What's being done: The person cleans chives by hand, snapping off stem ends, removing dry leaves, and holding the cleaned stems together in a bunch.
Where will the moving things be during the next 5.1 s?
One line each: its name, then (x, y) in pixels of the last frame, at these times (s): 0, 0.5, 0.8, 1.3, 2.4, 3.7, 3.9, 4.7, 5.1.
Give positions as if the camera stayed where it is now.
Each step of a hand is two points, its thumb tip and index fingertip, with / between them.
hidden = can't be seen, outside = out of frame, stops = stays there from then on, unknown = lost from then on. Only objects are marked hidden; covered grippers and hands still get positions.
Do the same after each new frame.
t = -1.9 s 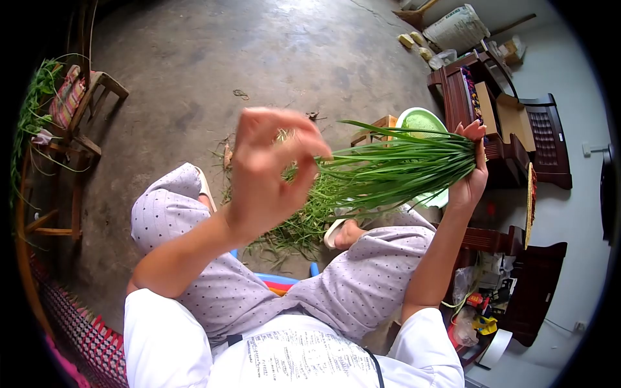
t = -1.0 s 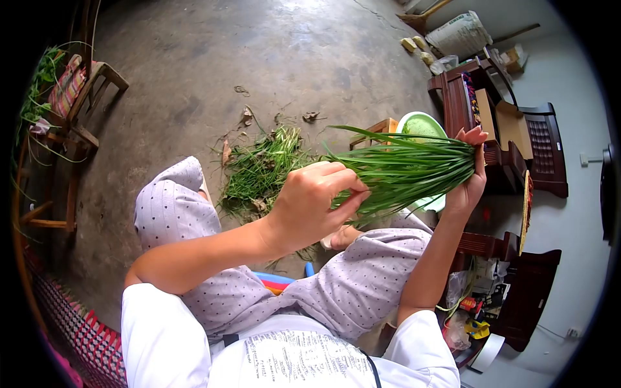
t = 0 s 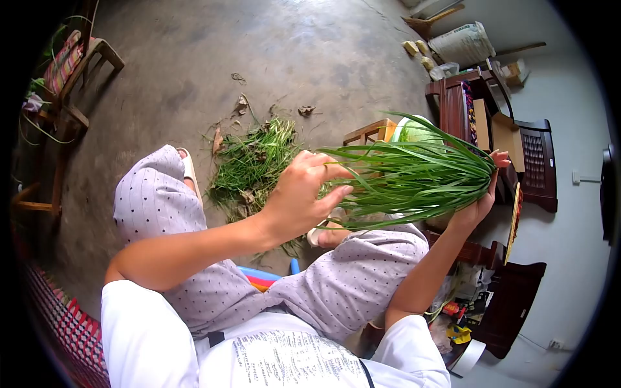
left hand: (343, 189)/(352, 174) (352, 173)/(352, 159) (370, 178)/(367, 155) (356, 167)/(353, 160) (324, 183)/(338, 173) (334, 193)/(345, 203) (335, 190)/(343, 202) (287, 133)/(294, 138) (287, 162)/(292, 148)

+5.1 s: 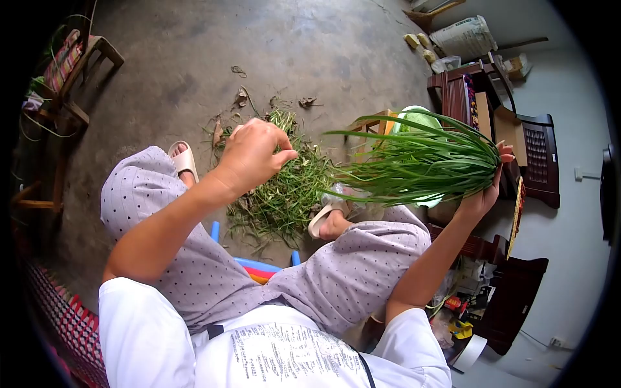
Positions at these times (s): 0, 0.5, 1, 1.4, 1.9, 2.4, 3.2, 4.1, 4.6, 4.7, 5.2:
bunch of green chives: (437, 165) (434, 149) (431, 132) (437, 131) (440, 129) (439, 128) (439, 132) (427, 121) (426, 121) (425, 121) (432, 122)
left hand: (285, 149)/(290, 136) (325, 220)/(334, 211) (399, 194)/(395, 192) (380, 173)/(378, 185) (378, 198)/(373, 166) (402, 185)/(403, 184) (349, 209)/(350, 204) (421, 176)/(423, 165) (409, 173)/(407, 172) (405, 175)/(403, 172) (373, 229)/(366, 233)

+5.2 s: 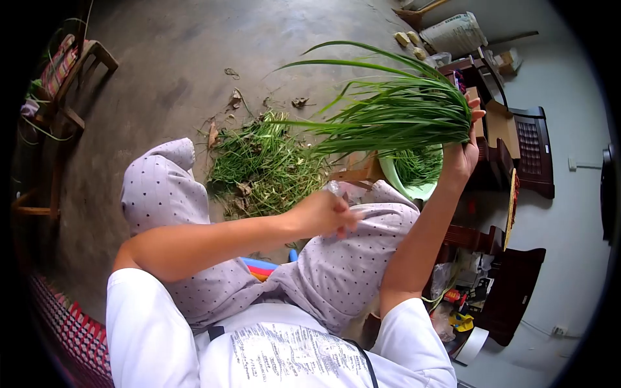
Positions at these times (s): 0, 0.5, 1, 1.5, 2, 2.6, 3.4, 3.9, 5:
bunch of green chives: (412, 112) (411, 118) (409, 118) (414, 121) (418, 123) (418, 123) (416, 122) (416, 121) (427, 128)
left hand: (357, 213)/(352, 219) (295, 150)/(303, 144) (315, 153)/(320, 142) (308, 143)/(309, 144) (308, 159)/(310, 157) (325, 159)/(330, 154) (324, 154)/(331, 149) (321, 150)/(324, 149) (312, 170)/(320, 171)
right hand: (475, 118)/(486, 116) (475, 119)/(487, 118) (475, 116)/(486, 117) (478, 120)/(490, 119) (480, 124)/(493, 126) (479, 123)/(491, 125) (478, 125)/(491, 125) (479, 124)/(492, 124) (483, 143)/(491, 142)

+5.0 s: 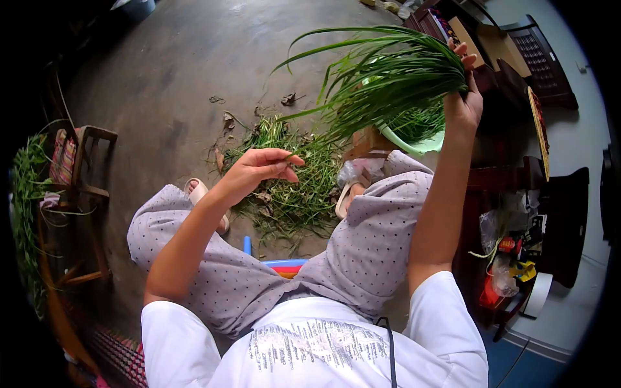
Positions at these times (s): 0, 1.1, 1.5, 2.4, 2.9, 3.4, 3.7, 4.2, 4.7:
bunch of green chives: (403, 73) (393, 53) (391, 53) (398, 60) (393, 60) (390, 58) (390, 58) (389, 56) (397, 57)
left hand: (286, 165)/(298, 163) (344, 126)/(338, 106) (340, 110)/(338, 100) (347, 159)/(346, 154) (343, 155)/(347, 158) (331, 154)/(331, 161) (332, 153)/(331, 146) (332, 144)/(331, 141) (311, 159)/(312, 160)
right hand: (471, 66)/(478, 61) (460, 62)/(459, 57) (455, 59)/(454, 55) (463, 67)/(460, 59) (463, 67)/(459, 60) (462, 62)/(458, 57) (459, 63)/(457, 57) (457, 62)/(456, 57) (464, 67)/(464, 62)

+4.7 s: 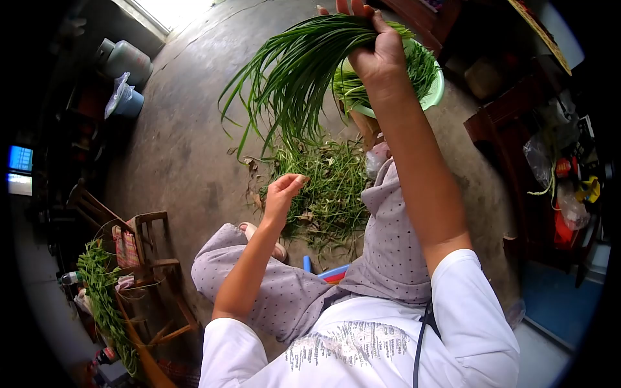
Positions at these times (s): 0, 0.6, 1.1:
left hand: (301, 178)/(305, 178) (316, 175)/(304, 160) (311, 159)/(322, 160)

